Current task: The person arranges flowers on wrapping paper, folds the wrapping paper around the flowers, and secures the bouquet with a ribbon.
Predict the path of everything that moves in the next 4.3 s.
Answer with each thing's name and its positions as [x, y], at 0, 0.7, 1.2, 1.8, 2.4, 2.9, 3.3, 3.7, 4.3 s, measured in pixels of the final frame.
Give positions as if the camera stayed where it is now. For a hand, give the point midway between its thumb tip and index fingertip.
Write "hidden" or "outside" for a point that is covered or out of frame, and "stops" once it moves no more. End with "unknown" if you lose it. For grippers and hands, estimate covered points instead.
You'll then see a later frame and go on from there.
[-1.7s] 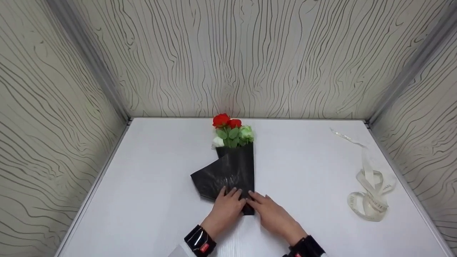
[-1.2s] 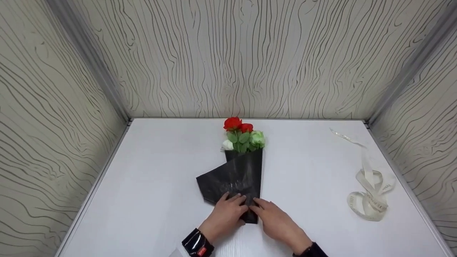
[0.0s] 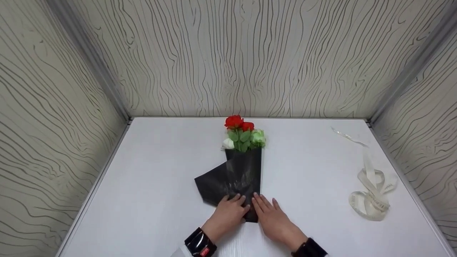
left hand: [253, 217] [254, 213] [255, 207] stops
right hand: [262, 214] [261, 195] [262, 194] [266, 177] [267, 164] [267, 163] [266, 171] [266, 183] [266, 207]

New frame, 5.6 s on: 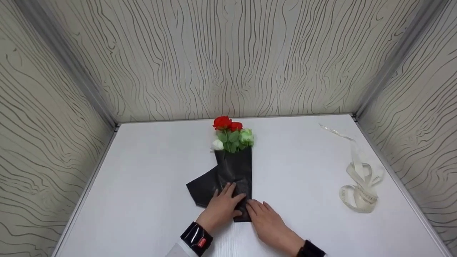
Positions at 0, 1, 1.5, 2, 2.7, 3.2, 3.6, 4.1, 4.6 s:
left hand: [249, 209] [247, 207] [247, 206] [246, 206] [241, 208] [240, 207] [240, 207] [237, 199] [233, 192]
right hand: [256, 218] [257, 165] [257, 168] [260, 197] [253, 205] [250, 204] [251, 203] [251, 196] [248, 195]

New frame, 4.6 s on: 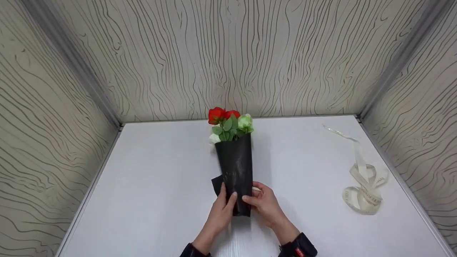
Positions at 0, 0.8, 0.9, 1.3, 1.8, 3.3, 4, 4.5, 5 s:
flower bouquet in black wrapping paper: [234, 161] [232, 166] [234, 168] [238, 172] stops
left hand: [235, 192] [236, 191] [237, 191] [241, 195] [238, 194] [231, 182] [232, 175] [237, 198] [245, 215]
right hand: [250, 195] [249, 202] [250, 203] [253, 205] [256, 205] unknown

